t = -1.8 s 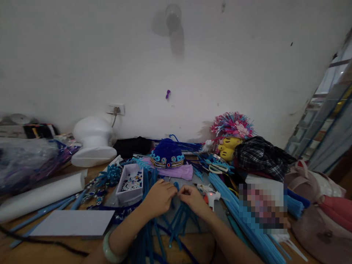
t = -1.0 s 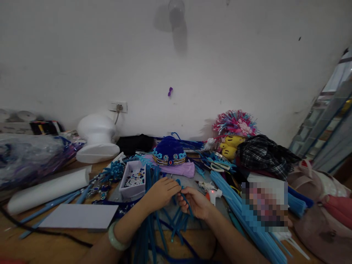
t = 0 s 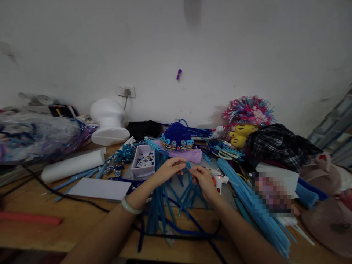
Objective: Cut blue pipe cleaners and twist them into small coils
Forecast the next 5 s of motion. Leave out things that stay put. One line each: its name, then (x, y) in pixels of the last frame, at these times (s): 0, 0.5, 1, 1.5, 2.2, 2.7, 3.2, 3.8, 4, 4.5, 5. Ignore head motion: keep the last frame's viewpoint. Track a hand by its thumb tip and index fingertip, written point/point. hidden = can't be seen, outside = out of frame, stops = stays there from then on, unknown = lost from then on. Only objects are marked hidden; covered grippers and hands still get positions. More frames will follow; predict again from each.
left hand: (186, 165)/(188, 164) (187, 166)/(187, 166) (188, 170)/(184, 176) (185, 173)/(186, 176) (187, 169)/(186, 171) (188, 169)/(184, 172) (191, 172)/(188, 172) (190, 169)/(187, 172) (191, 170)/(187, 172) (189, 167)/(186, 170) (188, 165)/(186, 169)
right hand: (190, 170)/(192, 174) (188, 171)/(188, 173) (189, 176)/(185, 177) (188, 174)/(188, 177) (187, 172)/(189, 175) (188, 169)/(187, 171) (190, 169)/(190, 171) (190, 170)/(192, 172) (189, 171)/(192, 172) (188, 171)/(186, 174) (188, 172)/(187, 174)

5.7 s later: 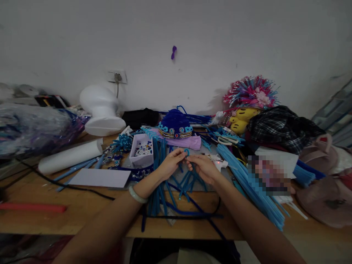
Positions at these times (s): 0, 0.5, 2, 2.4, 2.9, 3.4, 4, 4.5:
left hand: (188, 154)/(186, 156) (188, 155)/(186, 158) (189, 154)/(185, 158) (187, 153)/(185, 157) (188, 154)/(185, 158) (183, 153)/(181, 155) (187, 163)/(188, 154) (185, 164)/(188, 166)

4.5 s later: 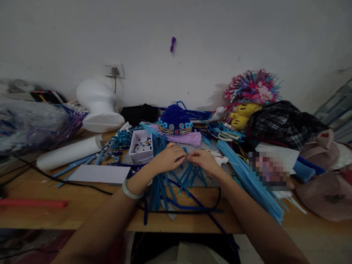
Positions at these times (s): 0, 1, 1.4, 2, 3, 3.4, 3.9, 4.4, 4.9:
left hand: (185, 160)/(188, 162) (182, 160)/(186, 159) (182, 160)/(184, 161) (182, 158)/(186, 159) (184, 150)/(182, 150) (184, 154)/(184, 152) (186, 150)/(179, 157) (182, 145)/(182, 148) (184, 149)/(187, 148)

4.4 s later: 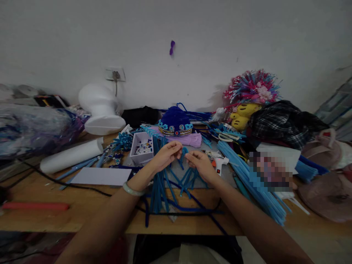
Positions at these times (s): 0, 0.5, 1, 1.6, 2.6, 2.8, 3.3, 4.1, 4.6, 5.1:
light blue pipe cleaner piece: (184, 152) (184, 152) (185, 150) (185, 150) (183, 150) (183, 150) (183, 156) (187, 149) (186, 151) (192, 143)
left hand: (183, 147)/(183, 150) (184, 150)/(187, 149) (184, 147)/(185, 147) (186, 149)/(185, 155) (183, 154)/(181, 148) (180, 149)/(180, 149) (185, 156)/(184, 156) (185, 148)/(183, 152) (186, 150)/(183, 153) (184, 158)/(179, 154)
right hand: (186, 155)/(188, 161) (186, 155)/(187, 162) (187, 153)/(185, 157) (187, 153)/(187, 160) (187, 154)/(188, 160) (187, 153)/(186, 157) (184, 159)/(185, 161) (190, 153)/(189, 153) (187, 156)/(187, 158) (195, 149)/(194, 145)

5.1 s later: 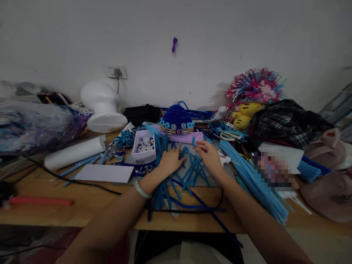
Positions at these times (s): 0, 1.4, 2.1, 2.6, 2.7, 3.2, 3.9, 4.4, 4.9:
light blue pipe cleaner piece: (194, 142) (194, 145) (191, 149) (184, 149) (185, 150) hidden hidden hidden hidden
looped light blue pipe cleaner piece: (182, 155) (187, 146) (185, 149) (181, 148) (181, 150) hidden hidden hidden hidden
light blue pipe cleaner piece: hidden hidden hidden hidden (192, 160) (188, 168) (191, 165) (193, 155) (192, 151)
left hand: (185, 157)/(181, 153) (188, 154)/(185, 156) (186, 156)/(187, 160) (186, 155)/(178, 161) (185, 156)/(179, 162) (187, 147)/(188, 150) (191, 150)/(191, 151) (194, 153)/(195, 156) (192, 152)/(191, 153)
right hand: (197, 148)/(196, 144) (191, 151)/(192, 157) (188, 155)/(189, 160) (196, 163)/(189, 161) (196, 168)/(190, 169) (190, 160)/(184, 164) (187, 157)/(187, 158) (195, 147)/(195, 150) (202, 142)/(193, 144)

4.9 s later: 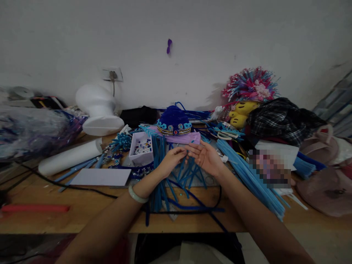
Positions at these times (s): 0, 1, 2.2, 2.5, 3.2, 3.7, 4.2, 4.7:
left hand: (189, 152)/(188, 154) (190, 156)/(189, 154) (186, 161)/(190, 163) (186, 151)/(185, 152) (192, 154)/(191, 158) (191, 153)/(190, 157) (186, 150)/(184, 157) (186, 151)/(185, 154)
right hand: (199, 142)/(190, 144) (194, 147)/(191, 148) (189, 162)/(191, 162) (192, 151)/(189, 146) (190, 150)/(193, 156) (190, 150)/(194, 157) (186, 153)/(187, 155) (186, 153)/(187, 155)

